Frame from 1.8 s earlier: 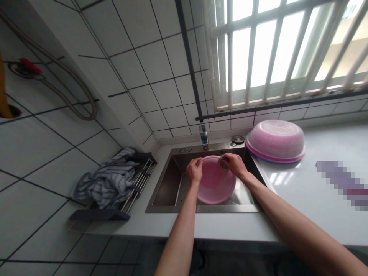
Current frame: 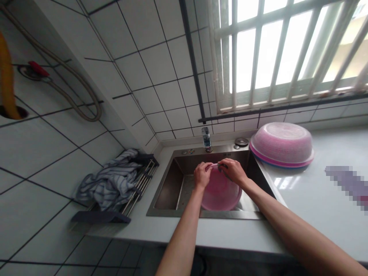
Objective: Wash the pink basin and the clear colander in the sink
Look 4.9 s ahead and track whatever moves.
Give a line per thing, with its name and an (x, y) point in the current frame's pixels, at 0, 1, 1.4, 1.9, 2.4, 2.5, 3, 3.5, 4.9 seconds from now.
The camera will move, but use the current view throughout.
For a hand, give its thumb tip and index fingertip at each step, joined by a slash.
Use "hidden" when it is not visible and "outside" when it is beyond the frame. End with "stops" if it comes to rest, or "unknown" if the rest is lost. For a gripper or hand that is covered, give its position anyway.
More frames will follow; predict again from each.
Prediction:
green dishcloth: (221, 167) (223, 169) (227, 166) (225, 166) (225, 166) (223, 166) (228, 164) (218, 168) (225, 169)
left hand: (211, 167)/(213, 164) (211, 167)/(213, 165) (206, 164)/(208, 161) (207, 164)/(208, 162) (207, 165)/(208, 162) (210, 166)/(212, 164) (203, 165)/(204, 161) (212, 167)/(215, 164) (206, 165)/(208, 162)
right hand: (221, 166)/(218, 165) (223, 167)/(219, 166) (226, 163)/(223, 161) (224, 164)/(221, 162) (224, 164)/(221, 163) (222, 166)/(219, 165) (228, 163)/(225, 160) (219, 167)/(215, 166) (224, 165)/(222, 164)

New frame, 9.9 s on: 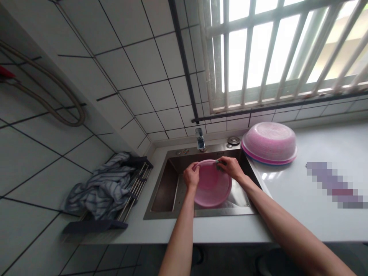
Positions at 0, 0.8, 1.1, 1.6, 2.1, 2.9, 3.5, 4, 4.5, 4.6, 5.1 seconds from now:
left hand: (199, 166)/(200, 163) (205, 168)/(207, 165) (199, 166)/(200, 163) (201, 166)/(201, 163) (198, 166)/(199, 163) (207, 167)/(207, 160) (206, 167)/(207, 165) (202, 166)/(203, 164) stops
right hand: (218, 164)/(216, 163) (215, 167)/(211, 164) (221, 162)/(218, 160) (220, 163)/(218, 160) (221, 163)/(218, 161) (217, 166)/(212, 164) (215, 165)/(214, 164) (223, 156)/(220, 158) (220, 166)/(218, 163) stops

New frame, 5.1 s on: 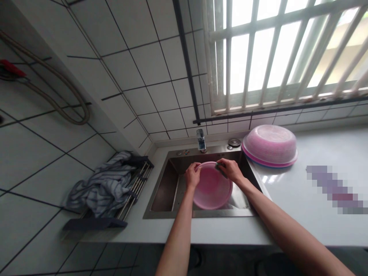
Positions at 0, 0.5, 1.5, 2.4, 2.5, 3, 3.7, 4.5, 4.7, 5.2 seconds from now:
left hand: (201, 167)/(202, 166) (205, 168)/(206, 167) (204, 169)/(207, 168) (205, 168)/(209, 164) (200, 167)/(203, 163) (200, 167)/(203, 163) (207, 168)/(211, 166) (202, 168)/(204, 164) stops
right hand: (220, 167)/(216, 165) (218, 166)/(214, 163) (218, 166)/(214, 163) (217, 168)/(212, 165) (219, 167)/(215, 163) (219, 167)/(214, 162) (215, 169)/(209, 166) (217, 166)/(212, 163) (218, 166)/(213, 163) (219, 165)/(215, 162)

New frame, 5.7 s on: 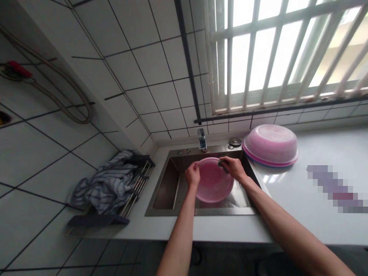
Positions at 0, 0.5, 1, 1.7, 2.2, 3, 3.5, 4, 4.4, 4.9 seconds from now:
small pink plastic basin: (214, 180) (213, 182) (214, 179) (215, 182) (212, 182) (194, 185) (200, 181) (212, 174) (213, 180) (212, 181)
green dishcloth: (223, 165) (222, 165) (234, 158) (235, 154) (230, 165) (214, 177) (231, 156) (234, 160) (224, 158) (212, 173)
left hand: (199, 166)/(200, 163) (200, 167)/(203, 163) (199, 165)/(201, 162) (200, 167)/(202, 164) (203, 169)/(207, 168) (210, 166)/(201, 163) (202, 167)/(199, 164) (200, 164)/(202, 157) (206, 165)/(209, 165) (205, 162)/(210, 168)
right hand: (221, 163)/(218, 160) (222, 159)/(220, 159) (238, 149)/(233, 153) (235, 151)/(229, 153) (227, 161)/(226, 159) (214, 173)/(214, 174) (230, 155)/(228, 157) (236, 149)/(230, 151) (223, 167)/(222, 149) (216, 166)/(215, 163)

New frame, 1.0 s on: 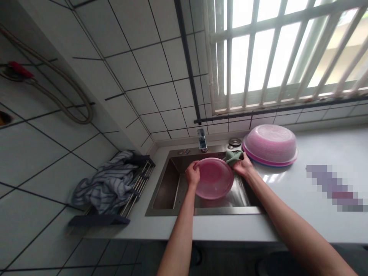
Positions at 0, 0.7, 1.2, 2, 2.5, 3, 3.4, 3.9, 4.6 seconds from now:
small pink plastic basin: (214, 179) (215, 181) (212, 182) (194, 185) (200, 181) (212, 174) (212, 180) (212, 181) (209, 179)
green dishcloth: (233, 158) (235, 154) (230, 165) (214, 176) (231, 156) (234, 160) (224, 158) (212, 173) (211, 168)
left hand: (198, 165)/(200, 162) (200, 166)/(202, 164) (203, 169)/(207, 168) (210, 165)/(201, 163) (201, 167)/(199, 164) (200, 163)/(202, 157) (206, 164)/(209, 164) (204, 162)/(209, 168) (204, 161)/(208, 169)
right hand: (238, 148)/(233, 153) (235, 151)/(229, 153) (227, 161)/(226, 159) (214, 173)/(214, 174) (230, 155)/(228, 157) (235, 149)/(229, 151) (223, 167)/(222, 149) (216, 166)/(215, 163) (212, 170)/(206, 164)

